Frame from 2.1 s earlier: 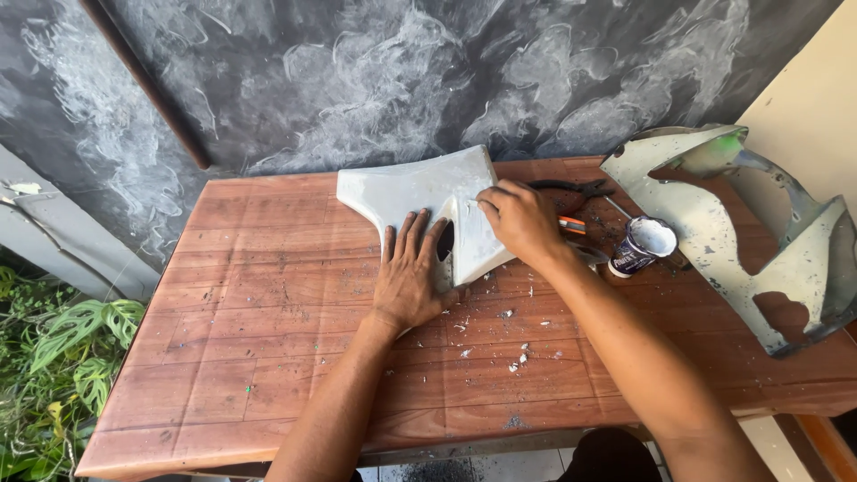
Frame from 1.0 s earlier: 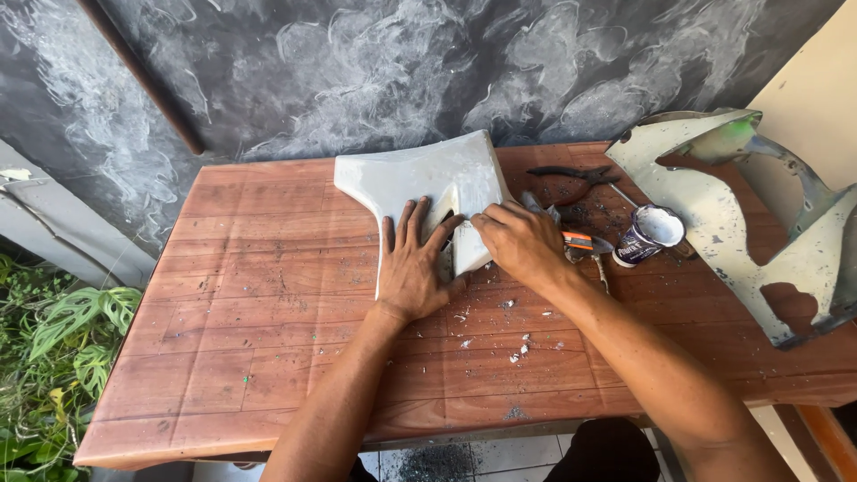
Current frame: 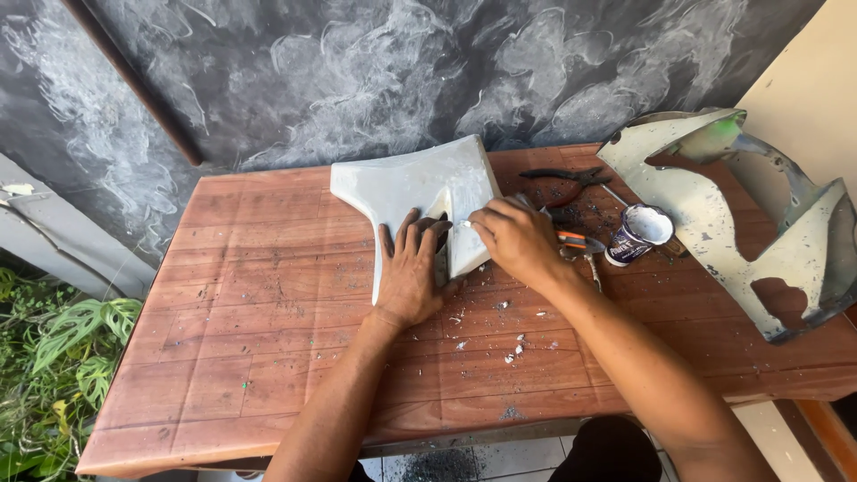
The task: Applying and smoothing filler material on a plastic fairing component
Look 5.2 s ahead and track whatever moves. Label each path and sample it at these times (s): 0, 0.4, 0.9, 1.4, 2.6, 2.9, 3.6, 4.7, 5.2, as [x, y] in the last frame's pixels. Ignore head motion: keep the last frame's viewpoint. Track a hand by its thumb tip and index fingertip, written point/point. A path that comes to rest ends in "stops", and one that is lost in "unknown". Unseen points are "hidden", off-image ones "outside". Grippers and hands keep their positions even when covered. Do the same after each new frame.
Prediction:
small metal scraper blade: [469, 224] [460, 257] [474, 259] [511, 224] [494, 235] [510, 217] [509, 217] [481, 243] [480, 242]
left hand: [460, 286]/[448, 227] [470, 280]/[451, 226] [470, 261]/[461, 269] [513, 304]/[501, 301] [473, 276]/[461, 225] [476, 262]/[460, 212] [472, 267]/[461, 213] [471, 265]/[462, 212] [464, 266]/[460, 213]
right hand: [475, 223]/[473, 221] [470, 258]/[465, 254] [489, 260]/[478, 251] [531, 229]/[520, 220] [504, 246]/[498, 240] [515, 226]/[512, 217] [514, 224]/[508, 223] [480, 255]/[476, 250] [480, 254]/[480, 248]

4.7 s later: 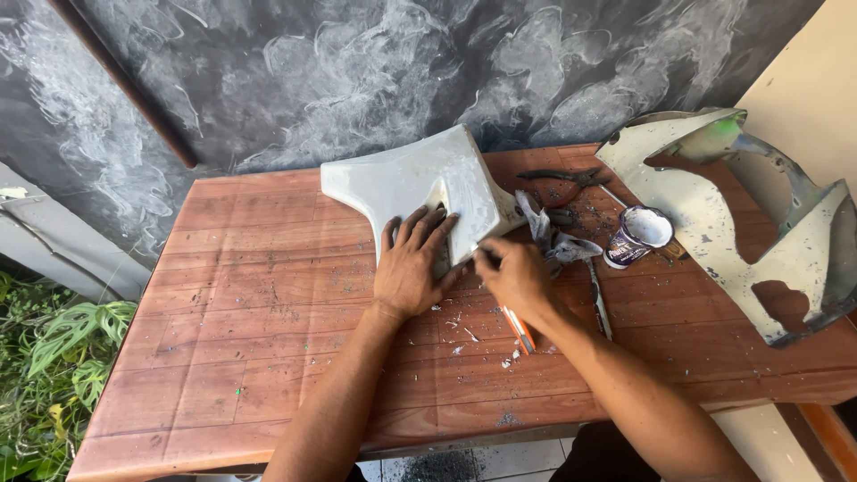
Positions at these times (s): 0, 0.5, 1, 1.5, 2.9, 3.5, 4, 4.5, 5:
white plastic fairing panel: [415, 189] [415, 190] [414, 190] [414, 191] [424, 198] [428, 227] stops
small metal scraper blade: [477, 248] [476, 246] [476, 247] [470, 262] [492, 234] [500, 235] [480, 243] [457, 281] [488, 259]
left hand: [467, 270]/[457, 216] [460, 271]/[456, 217] [463, 265]/[455, 221] [458, 264]/[454, 262] [428, 231]/[407, 203] [403, 226]/[407, 207] [427, 243]/[418, 212] [445, 257]/[418, 210] [430, 247]/[414, 220]
right hand: [476, 260]/[473, 255] [476, 258]/[476, 252] [485, 251]/[479, 247] [483, 271]/[472, 254] [461, 235]/[505, 203] [486, 258]/[508, 192] [498, 257]/[493, 243] [468, 280]/[470, 279] [493, 273]/[492, 263]

